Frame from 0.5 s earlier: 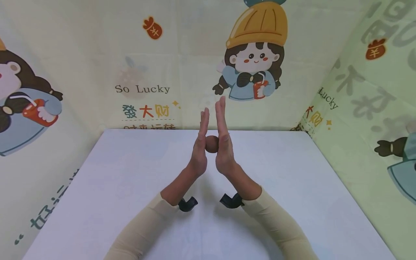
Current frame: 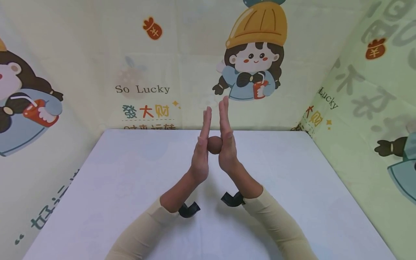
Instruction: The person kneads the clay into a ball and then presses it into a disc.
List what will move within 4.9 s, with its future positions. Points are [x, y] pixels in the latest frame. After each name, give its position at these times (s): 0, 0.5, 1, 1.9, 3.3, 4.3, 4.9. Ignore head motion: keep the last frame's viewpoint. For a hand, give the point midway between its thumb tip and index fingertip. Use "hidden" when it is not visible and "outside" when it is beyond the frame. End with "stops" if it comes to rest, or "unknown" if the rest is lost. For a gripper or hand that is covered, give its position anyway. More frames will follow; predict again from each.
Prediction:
brown clay ball: [214, 145] [207, 144] [201, 144] [209, 144] [210, 145] [197, 142] [208, 146]
left hand: [205, 123] [194, 112] [183, 104] [201, 119] [196, 117] [174, 102] [201, 117]
right hand: [224, 115] [216, 125] [206, 133] [217, 122] [218, 121] [206, 136] [215, 125]

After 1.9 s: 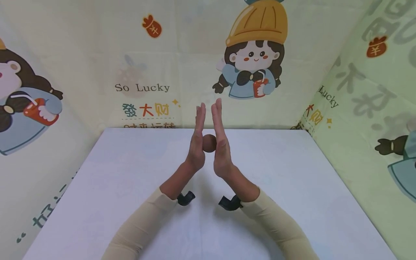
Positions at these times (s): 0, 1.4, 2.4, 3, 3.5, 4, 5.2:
brown clay ball: [209, 143] [210, 144] [197, 141] [208, 144] [214, 146] [213, 144] [199, 139]
left hand: [201, 118] [196, 115] [174, 101] [201, 116] [206, 122] [202, 119] [181, 100]
right hand: [217, 120] [218, 120] [206, 135] [215, 123] [223, 117] [223, 118] [210, 132]

